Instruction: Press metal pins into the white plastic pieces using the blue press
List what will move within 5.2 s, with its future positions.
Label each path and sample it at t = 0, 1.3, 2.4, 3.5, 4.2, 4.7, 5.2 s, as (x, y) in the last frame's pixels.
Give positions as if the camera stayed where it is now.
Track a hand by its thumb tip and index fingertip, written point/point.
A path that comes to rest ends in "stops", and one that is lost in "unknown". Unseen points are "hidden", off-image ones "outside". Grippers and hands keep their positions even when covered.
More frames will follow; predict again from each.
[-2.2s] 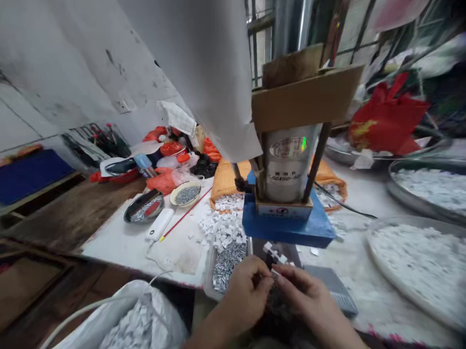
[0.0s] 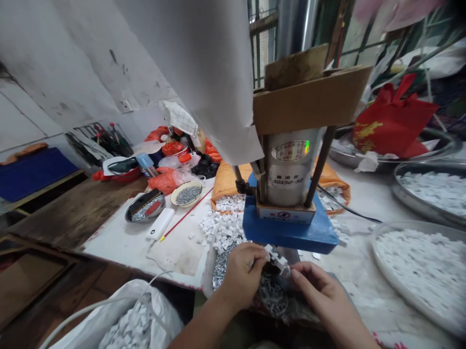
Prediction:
right hand: (289, 269)/(290, 274) (277, 266)/(275, 254) (278, 265)/(275, 254) (278, 265)/(274, 253) (278, 266)/(275, 254) (279, 266)/(275, 254) (273, 256)/(272, 254)

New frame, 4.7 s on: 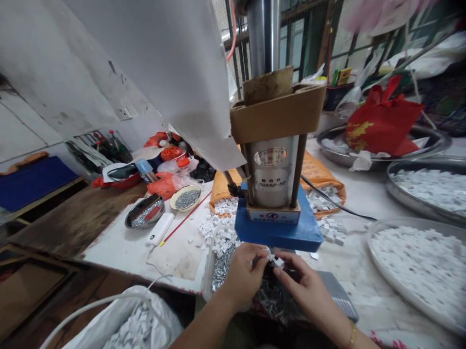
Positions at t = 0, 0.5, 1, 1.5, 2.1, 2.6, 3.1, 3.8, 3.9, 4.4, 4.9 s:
left hand: (263, 256)/(268, 256) (264, 252)/(270, 254) (270, 252)/(275, 256) (267, 253)/(270, 254) (268, 253)/(274, 258) (267, 256)/(272, 254) (266, 251)/(271, 255) (266, 259)/(274, 263) (265, 259)/(273, 265) (271, 263)/(276, 264) (242, 249)/(248, 256)
right hand: (276, 267)/(273, 255) (271, 257)/(269, 255) (271, 257)/(270, 256) (271, 257)/(269, 255) (272, 258)/(269, 256) (281, 270)/(276, 256) (272, 258)/(269, 255) (317, 304)/(313, 288) (326, 319)/(321, 302) (290, 280)/(285, 256) (265, 263)/(265, 255)

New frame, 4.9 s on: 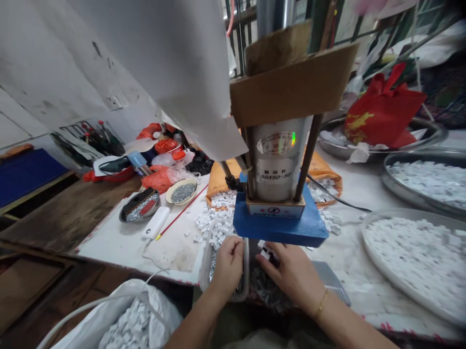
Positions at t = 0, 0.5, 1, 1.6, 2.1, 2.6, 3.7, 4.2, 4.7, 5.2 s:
left hand: (240, 243)/(246, 250) (240, 270)/(244, 277) (258, 275)/(264, 276) (267, 287)/(274, 292) (267, 285)/(277, 292) (266, 287)/(274, 293) (268, 285)/(277, 289) (270, 286)/(279, 288) (272, 287)/(280, 290) (273, 288)/(280, 290)
right hand: (263, 257)/(262, 248) (271, 295)/(267, 298) (274, 282)/(273, 289) (278, 288)/(278, 294) (275, 288)/(272, 295) (282, 286)/(278, 287) (275, 284)/(275, 293) stops

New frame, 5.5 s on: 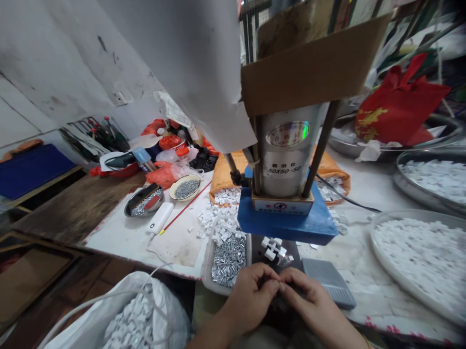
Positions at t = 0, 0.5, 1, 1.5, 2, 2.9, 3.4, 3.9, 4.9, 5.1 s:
small white plastic piece: hidden hidden hidden hidden hidden (301, 249) (278, 269) (278, 276) (267, 241) hidden
thin metal pin: (280, 282) (281, 283) (279, 281) (278, 280) (282, 280) (276, 270) (277, 275) hidden hidden hidden
left hand: (276, 283)/(283, 286) (277, 286)/(283, 290) (273, 280)/(278, 282) (276, 273)/(279, 278) (277, 282)/(284, 286) (269, 273)/(273, 272) (270, 279)/(278, 285) (277, 285)/(272, 276) (262, 242)/(267, 243) (270, 245)/(275, 247)
right hand: (277, 282)/(274, 290) (278, 284)/(275, 292) (280, 281)/(278, 290) (279, 281)/(276, 290) (286, 278)/(285, 291) (303, 246)/(298, 246) (280, 275)/(278, 265) (278, 283)/(275, 275) (276, 257)/(274, 240) (272, 255)/(268, 244)

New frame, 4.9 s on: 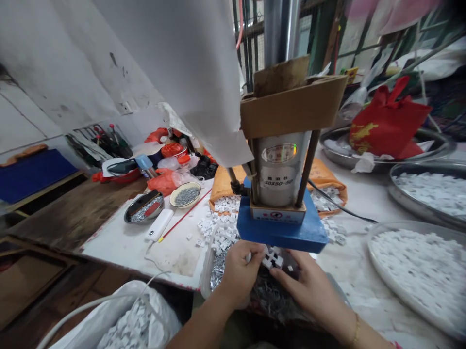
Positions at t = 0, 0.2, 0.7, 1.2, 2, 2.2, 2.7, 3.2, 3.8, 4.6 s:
linked lattice of white plastic pieces: (272, 258) (276, 259) (273, 260) (278, 260) (283, 274) (277, 277) (277, 268) (272, 259) stops
left hand: (261, 252)/(265, 252) (269, 254)/(273, 257) (264, 252)/(269, 255) (267, 259)/(278, 263) (270, 260)/(269, 265) (267, 262)/(267, 271) (270, 260)/(275, 260) (264, 246)/(271, 254) (236, 277)/(239, 272) (256, 282)/(267, 275)
right hand: (275, 267)/(273, 249) (271, 265)/(267, 254) (271, 267)/(268, 252) (293, 290)/(290, 266) (287, 285)/(276, 266) (280, 282)/(276, 272) (279, 268)/(276, 264) (277, 254)/(275, 250) (279, 275)/(282, 257) (276, 285)/(276, 296)

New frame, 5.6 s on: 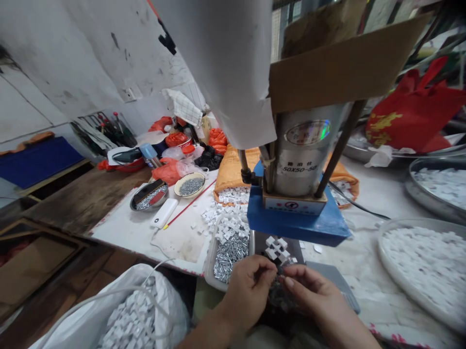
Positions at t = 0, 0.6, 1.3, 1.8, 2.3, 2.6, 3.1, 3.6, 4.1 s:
small white plastic piece: hidden hidden hidden hidden (318, 249) (301, 279) (290, 282) stops
thin metal pin: (280, 274) (285, 280) (285, 283) (286, 283) (282, 275) (286, 279) (285, 283) stops
left hand: (271, 272)/(278, 274) (279, 280)/(285, 282) (275, 283)/(283, 285) (275, 284)/(284, 284) (274, 275)/(282, 278) (277, 279)/(285, 282) (278, 284)/(286, 289) stops

